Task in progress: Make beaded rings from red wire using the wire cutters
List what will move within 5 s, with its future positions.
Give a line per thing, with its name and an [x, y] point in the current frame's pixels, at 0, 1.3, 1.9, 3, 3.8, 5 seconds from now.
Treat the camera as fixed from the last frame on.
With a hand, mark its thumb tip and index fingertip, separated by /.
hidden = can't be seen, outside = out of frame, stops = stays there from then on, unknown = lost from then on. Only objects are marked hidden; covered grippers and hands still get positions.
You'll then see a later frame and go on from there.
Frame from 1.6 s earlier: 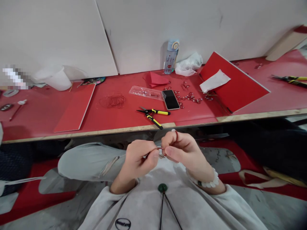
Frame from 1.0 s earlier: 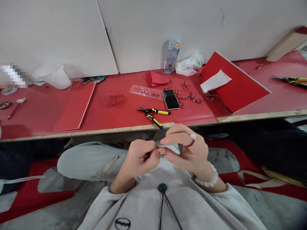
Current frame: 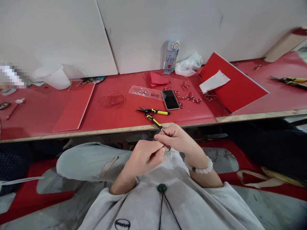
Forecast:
yellow and black wire cutters: [152, 114] [156, 111] [166, 124] [162, 138] stops
beaded red wire ring: [167, 148] [153, 137] [145, 116] [149, 119] stops
left hand: [160, 147]/[157, 160] [149, 135]/[152, 140] [140, 114]/[150, 113] [151, 109]/[147, 112] [149, 109]/[146, 113] [149, 110]/[149, 113]
right hand: [148, 137]/[166, 149] [156, 120]/[157, 109] [164, 134]/[160, 122] [159, 149]/[155, 139] [161, 147]/[156, 139] [163, 148]/[158, 142]

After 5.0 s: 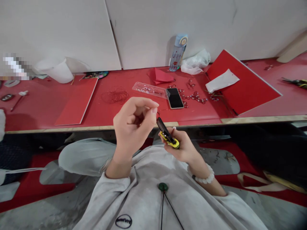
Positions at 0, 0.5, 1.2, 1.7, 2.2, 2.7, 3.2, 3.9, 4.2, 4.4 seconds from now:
yellow and black wire cutters: [167, 135] [168, 137] [171, 137] [171, 140] [170, 138] [174, 142] [180, 145] [180, 146] [182, 148] [171, 150]
beaded red wire ring: [157, 116] [158, 117] [160, 121] [156, 126] [157, 121] [150, 126] [154, 139] [153, 138] [150, 134] [146, 131]
left hand: [156, 107]/[156, 110] [158, 108]/[157, 109] [167, 111]/[161, 118] [166, 113]/[156, 120] [163, 122]/[159, 118] [153, 136]/[151, 134] [158, 154]/[156, 152] [158, 151]/[156, 149] unknown
right hand: [166, 147]/[161, 140] [164, 150]/[159, 142] [167, 149]/[163, 142] [170, 151]/[159, 141] [165, 153]/[162, 144] [170, 152]/[165, 137] [178, 146]/[175, 118] [178, 146]/[177, 118] [178, 149]/[173, 127] [170, 159]/[158, 143]

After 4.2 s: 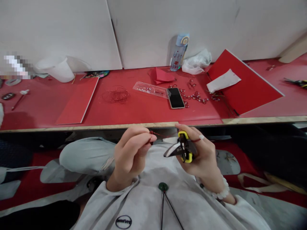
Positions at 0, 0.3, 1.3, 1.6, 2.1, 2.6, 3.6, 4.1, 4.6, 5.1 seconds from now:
yellow and black wire cutters: [183, 148] [172, 150] [174, 141] [171, 139] [171, 141] [171, 140] [170, 134] [170, 140] stops
beaded red wire ring: [151, 134] [147, 130] [148, 129] [152, 134] [150, 142] [151, 139] [146, 129] [153, 134] [155, 134] [158, 135]
right hand: [179, 148]/[174, 127] [171, 159]/[158, 143] [171, 151]/[164, 134] [168, 148]/[162, 130] [171, 141]/[167, 124] [171, 141]/[168, 122] [170, 140]/[168, 119] [169, 145]/[169, 122] [170, 146]/[171, 121] [171, 148]/[173, 119]

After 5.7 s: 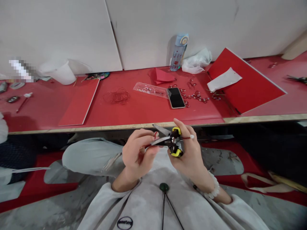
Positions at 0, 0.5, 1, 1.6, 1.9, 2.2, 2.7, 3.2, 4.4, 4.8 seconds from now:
yellow and black wire cutters: [173, 141] [173, 142] [173, 144] [173, 147] [173, 146] [174, 144] [187, 141] [176, 153] [171, 150] [171, 149]
beaded red wire ring: [156, 135] [155, 137] [156, 141] [158, 145] [159, 145] [160, 143] [158, 144] [158, 139] stops
left hand: [158, 148]/[157, 140] [155, 151]/[158, 144] [155, 155]/[159, 148] [158, 160]/[159, 155] [159, 160]/[159, 155] [158, 158]/[160, 152] [149, 147]/[153, 158] [160, 149]/[158, 149] [159, 141]/[161, 145] [161, 141]/[160, 144]
right hand: [172, 149]/[173, 118] [171, 151]/[173, 119] [172, 153]/[172, 121] [171, 154]/[172, 121] [171, 154]/[171, 122] [172, 153]/[173, 120] [181, 145]/[181, 118] [174, 161]/[160, 148] [172, 164]/[168, 159] [171, 165]/[167, 159]

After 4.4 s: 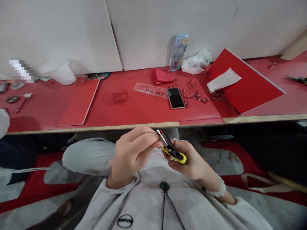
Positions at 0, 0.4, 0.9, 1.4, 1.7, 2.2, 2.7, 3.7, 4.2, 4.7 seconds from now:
yellow and black wire cutters: [171, 149] [171, 149] [170, 150] [169, 151] [169, 150] [166, 118] [151, 110] stops
beaded red wire ring: [159, 137] [159, 138] [159, 138] [159, 137] [160, 136] [149, 134] [150, 138] [162, 145] [159, 145] [163, 149]
left hand: [159, 140]/[160, 144] [161, 141]/[160, 144] [161, 141]/[161, 146] [164, 143]/[161, 149] [163, 141]/[161, 148] [142, 134]/[145, 148] [138, 133]/[145, 151] [160, 144]/[163, 144] [159, 147]/[158, 147] [159, 150]/[164, 154]
right hand: [172, 164]/[168, 159] [171, 164]/[167, 159] [168, 163]/[164, 159] [167, 165]/[164, 161] [166, 165]/[162, 160] [164, 128]/[164, 116] [149, 111]/[145, 117] [169, 142]/[164, 144] [163, 144]/[156, 147] [164, 144]/[165, 155]

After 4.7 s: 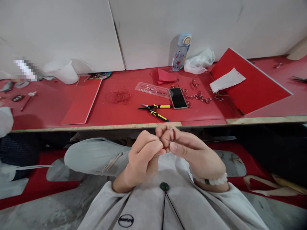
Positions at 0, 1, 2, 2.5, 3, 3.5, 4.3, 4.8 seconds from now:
beaded red wire ring: [166, 149] [159, 129] [162, 141] [172, 147] [168, 145] [163, 143] [168, 151] [165, 152]
left hand: [162, 150]/[167, 154] [159, 122]/[156, 131] [159, 134]/[160, 142] [166, 142]/[169, 150] [163, 147]/[165, 151] [161, 147]/[162, 149] [166, 150]/[166, 155] [157, 141]/[162, 154]
right hand: [167, 144]/[168, 155] [159, 122]/[160, 128] [165, 142]/[165, 147] [160, 132]/[166, 143] [170, 125]/[172, 128] [167, 140]/[161, 141] [166, 145]/[168, 147] [161, 152]/[169, 147]

